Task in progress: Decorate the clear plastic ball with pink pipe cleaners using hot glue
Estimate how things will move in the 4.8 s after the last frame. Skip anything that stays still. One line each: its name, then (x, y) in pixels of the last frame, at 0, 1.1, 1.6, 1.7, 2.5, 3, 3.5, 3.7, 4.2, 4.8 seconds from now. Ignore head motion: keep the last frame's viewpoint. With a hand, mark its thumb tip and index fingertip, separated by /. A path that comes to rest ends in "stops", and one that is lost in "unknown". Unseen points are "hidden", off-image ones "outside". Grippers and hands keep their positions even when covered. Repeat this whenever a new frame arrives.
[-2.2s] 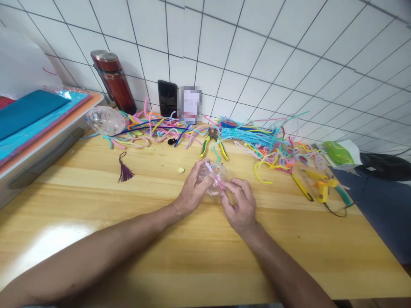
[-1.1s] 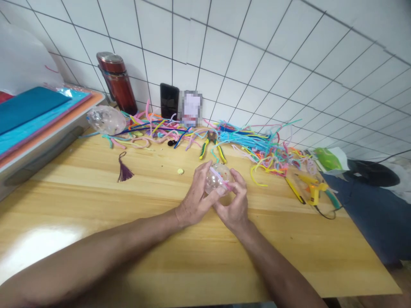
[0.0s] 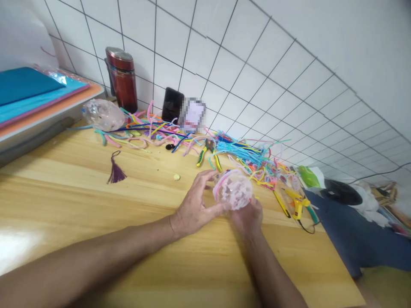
clear plastic ball with pink pipe cleaner band: (233, 190) (238, 187) (237, 185) (237, 186) (237, 185) (237, 186) (235, 184) (230, 186) (225, 190) (224, 189)
left hand: (229, 204)/(220, 173) (222, 189)/(217, 197) (221, 191)/(213, 197) (220, 191)/(214, 197) (220, 188)/(215, 192) (218, 190)/(217, 193) (217, 186)/(215, 187) (220, 179)/(222, 179) (221, 179)/(219, 180) (219, 175)/(220, 179)
right hand: (248, 195)/(232, 179) (254, 189)/(237, 178) (251, 189)/(234, 180) (249, 189)/(234, 182) (251, 188)/(239, 177) (250, 188)/(238, 175) (240, 192)/(245, 181) (223, 203)/(243, 193) (216, 206)/(233, 199) (215, 206)/(232, 198)

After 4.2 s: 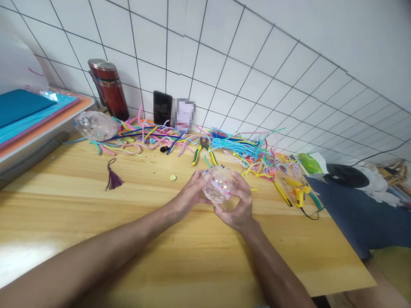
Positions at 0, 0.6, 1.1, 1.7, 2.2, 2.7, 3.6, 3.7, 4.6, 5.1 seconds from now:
clear plastic ball with pink pipe cleaner band: (219, 185) (218, 185) (216, 184) (212, 184) (209, 182) (211, 188) (208, 182) stops
left hand: (212, 175)/(213, 176) (209, 171)/(214, 175) (214, 178)/(211, 172) (218, 187)/(202, 167) (206, 176)/(203, 165) (209, 174)/(209, 171) (200, 167)/(213, 171) (199, 166)/(213, 172) (206, 172)/(212, 167) (209, 176)/(209, 170)
right hand: (213, 202)/(227, 193) (212, 202)/(226, 192) (211, 201)/(224, 192) (208, 198)/(216, 186) (209, 201)/(220, 181) (209, 200)/(213, 186) (215, 196)/(227, 186) (214, 197)/(226, 187) (223, 188)/(222, 185) (218, 189)/(221, 181)

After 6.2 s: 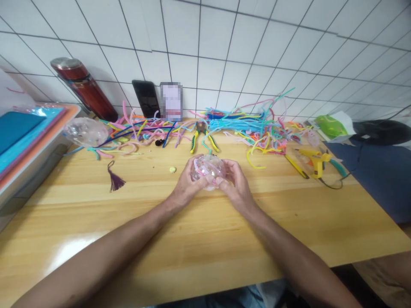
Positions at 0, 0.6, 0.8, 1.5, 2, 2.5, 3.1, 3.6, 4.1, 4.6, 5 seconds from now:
clear plastic ball with pink pipe cleaner band: (208, 172) (211, 174) (211, 174) (210, 174) (193, 164) (201, 166) (207, 178) (213, 178) (216, 184) stops
left hand: (212, 176)/(204, 157) (210, 173)/(207, 159) (209, 172)/(207, 159) (207, 168)/(207, 159) (182, 152)/(205, 158) (183, 152)/(204, 154) (199, 192)/(195, 150) (217, 191)/(209, 154) (222, 200)/(214, 160) stops
right hand: (214, 178)/(219, 164) (214, 179)/(219, 163) (215, 179)/(219, 163) (216, 173)/(221, 161) (224, 180)/(230, 162) (218, 187)/(224, 165) (218, 201)/(226, 156) (223, 180)/(223, 159) (220, 178)/(218, 171) (220, 180)/(215, 172) (220, 179)/(214, 172)

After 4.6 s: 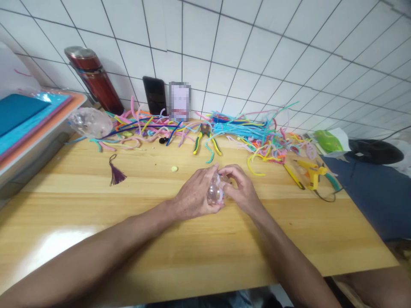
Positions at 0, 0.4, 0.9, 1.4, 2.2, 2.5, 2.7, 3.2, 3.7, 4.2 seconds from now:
left hand: (221, 204)/(219, 164) (221, 203)/(220, 164) (221, 202)/(221, 165) (220, 201)/(223, 168) (219, 197)/(221, 171) stops

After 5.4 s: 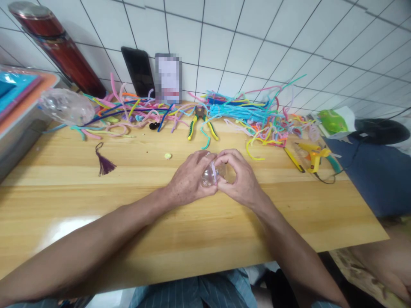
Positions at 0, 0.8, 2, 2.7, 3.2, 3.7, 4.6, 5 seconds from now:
clear plastic ball with pink pipe cleaner band: (213, 171) (213, 171) (213, 171) (215, 175) (208, 161) (204, 159) (205, 161) (206, 163)
left hand: (217, 184)/(220, 159) (216, 184)/(218, 159) (215, 185)/(216, 148) (216, 188)/(217, 153) (208, 160)/(205, 145) (201, 148)/(205, 146) (206, 161)/(200, 144) (205, 157)/(203, 149)
right hand: (221, 177)/(216, 169) (221, 176)/(212, 167) (217, 168)/(216, 155) (216, 172)/(211, 160) (226, 162)/(216, 145) (209, 167)/(211, 151) (207, 173)/(212, 146) (192, 189)/(212, 144)

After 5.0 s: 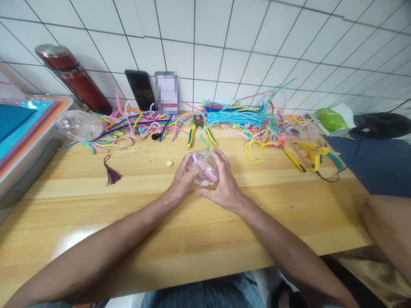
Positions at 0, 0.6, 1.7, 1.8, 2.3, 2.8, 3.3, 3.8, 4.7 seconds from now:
clear plastic ball with pink pipe cleaner band: (205, 169) (204, 166) (204, 170) (204, 170) (198, 162) (194, 157) (192, 158) (193, 156) (198, 162)
left hand: (203, 163)/(202, 155) (200, 158)/(200, 153) (205, 160)/(203, 155) (204, 159)/(203, 156) (188, 144)/(205, 151) (184, 141)/(202, 148) (180, 142)/(198, 149) (179, 139)/(196, 143) (185, 145)/(202, 148)
right hand: (193, 194)/(209, 150) (199, 188)/(216, 148) (197, 183)/(207, 155) (197, 183)/(207, 154) (222, 163)/(220, 146) (214, 164)/(212, 154) (213, 168)/(214, 159) (213, 170)/(213, 161) (215, 171)/(218, 172)

